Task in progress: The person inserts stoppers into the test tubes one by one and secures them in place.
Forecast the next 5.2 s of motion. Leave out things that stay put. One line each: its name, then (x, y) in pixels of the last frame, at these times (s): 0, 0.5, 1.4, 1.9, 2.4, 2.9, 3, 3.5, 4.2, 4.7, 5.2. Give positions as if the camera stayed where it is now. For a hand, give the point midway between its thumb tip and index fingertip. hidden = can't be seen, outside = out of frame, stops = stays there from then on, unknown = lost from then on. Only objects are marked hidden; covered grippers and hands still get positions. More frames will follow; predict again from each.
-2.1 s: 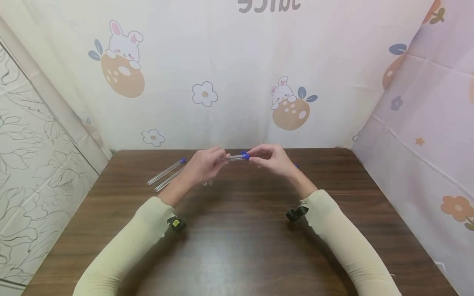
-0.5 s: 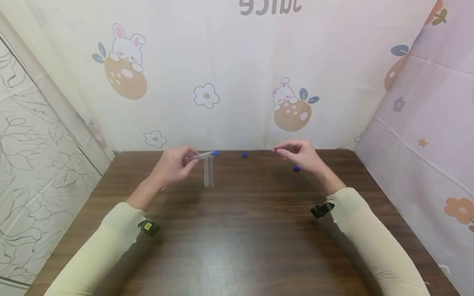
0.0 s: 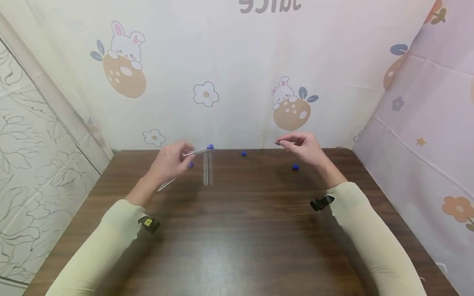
clear test tube with blue stopper: (196, 152) (190, 147) (188, 157) (187, 162) (186, 165) (186, 167) (186, 168) (185, 171) stops
left hand: (199, 153) (194, 149) (192, 159) (192, 163) (190, 167) (190, 169) (190, 170) (188, 173) stops
right hand: (287, 142) (289, 141) (292, 151) (295, 158) (296, 163) (299, 166) stops

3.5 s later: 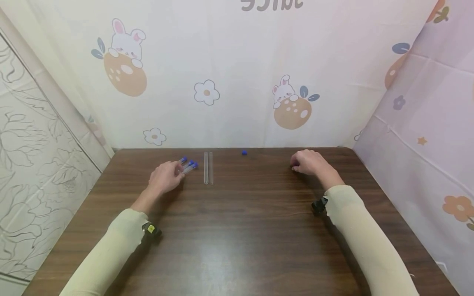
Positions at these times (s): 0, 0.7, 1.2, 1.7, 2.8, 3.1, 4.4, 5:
clear test tube with blue stopper: (185, 171) (186, 173) (187, 173) (187, 173) (186, 173) (186, 173) (165, 185) (165, 185)
small blue stopper: hidden (295, 166) hidden hidden hidden hidden (293, 158) (286, 157)
left hand: (189, 173) (189, 176) (189, 176) (189, 177) (189, 177) (188, 177) (192, 162) (199, 161)
right hand: (301, 168) (302, 168) (301, 167) (301, 165) (302, 167) (303, 167) (299, 161) (292, 160)

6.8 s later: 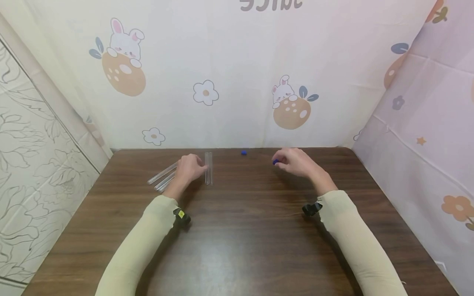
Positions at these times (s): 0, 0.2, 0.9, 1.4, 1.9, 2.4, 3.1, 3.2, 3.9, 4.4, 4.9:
clear test tube: (207, 168) (206, 167) (203, 167) (200, 164) (196, 157) (195, 151) (192, 152) (194, 153) (198, 156) (203, 157) (209, 159)
clear test tube: (211, 168) (213, 168) (224, 167) (228, 167) (232, 166) stops
small blue stopper: (276, 162) (275, 162) (276, 162) (275, 160) (277, 153) (277, 150) (275, 151) (275, 152) (271, 155) (266, 156) (262, 158)
left hand: (210, 166) (211, 167) (209, 168) (206, 163) (204, 155) (200, 152) (197, 154) (197, 156) (200, 159) (206, 160) (212, 161)
right hand: (283, 164) (283, 164) (283, 164) (283, 161) (285, 155) (285, 152) (284, 153) (283, 154) (279, 156) (275, 157) (271, 160)

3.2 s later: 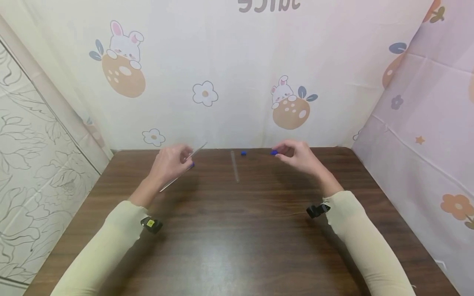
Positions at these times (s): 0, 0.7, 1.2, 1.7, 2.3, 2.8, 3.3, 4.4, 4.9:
clear test tube: (193, 154) (198, 156) (203, 158) (208, 159) (216, 163) (223, 164) (229, 166) stops
small blue stopper: (274, 152) (270, 155) (265, 156) (261, 158) (255, 160) (251, 162) (248, 165) stops
left hand: (196, 156) (200, 159) (206, 161) (212, 162) (220, 164) (225, 165) (230, 168) stops
right hand: (283, 154) (279, 156) (274, 157) (270, 160) (265, 162) (260, 164) (257, 166) stops

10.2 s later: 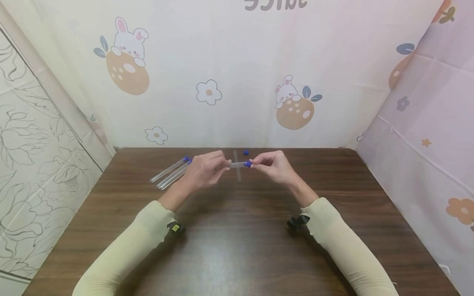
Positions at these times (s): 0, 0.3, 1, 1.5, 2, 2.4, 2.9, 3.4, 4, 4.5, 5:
clear test tube: (232, 165) (233, 166) (232, 165) (231, 167) (229, 167) (228, 167) (224, 166) (212, 166) (207, 164) (207, 158) (205, 156)
small blue stopper: (248, 164) (249, 165) (248, 165) (247, 166) (245, 167) (245, 166) (241, 165) (228, 164) (224, 161) (222, 153) (221, 150)
left hand: (236, 168) (237, 168) (235, 166) (234, 170) (233, 169) (234, 168) (229, 167) (216, 167) (212, 166) (211, 159) (210, 157)
right hand: (258, 166) (258, 167) (258, 166) (257, 169) (255, 168) (255, 167) (258, 164) (264, 163) (263, 158) (255, 153) (255, 144)

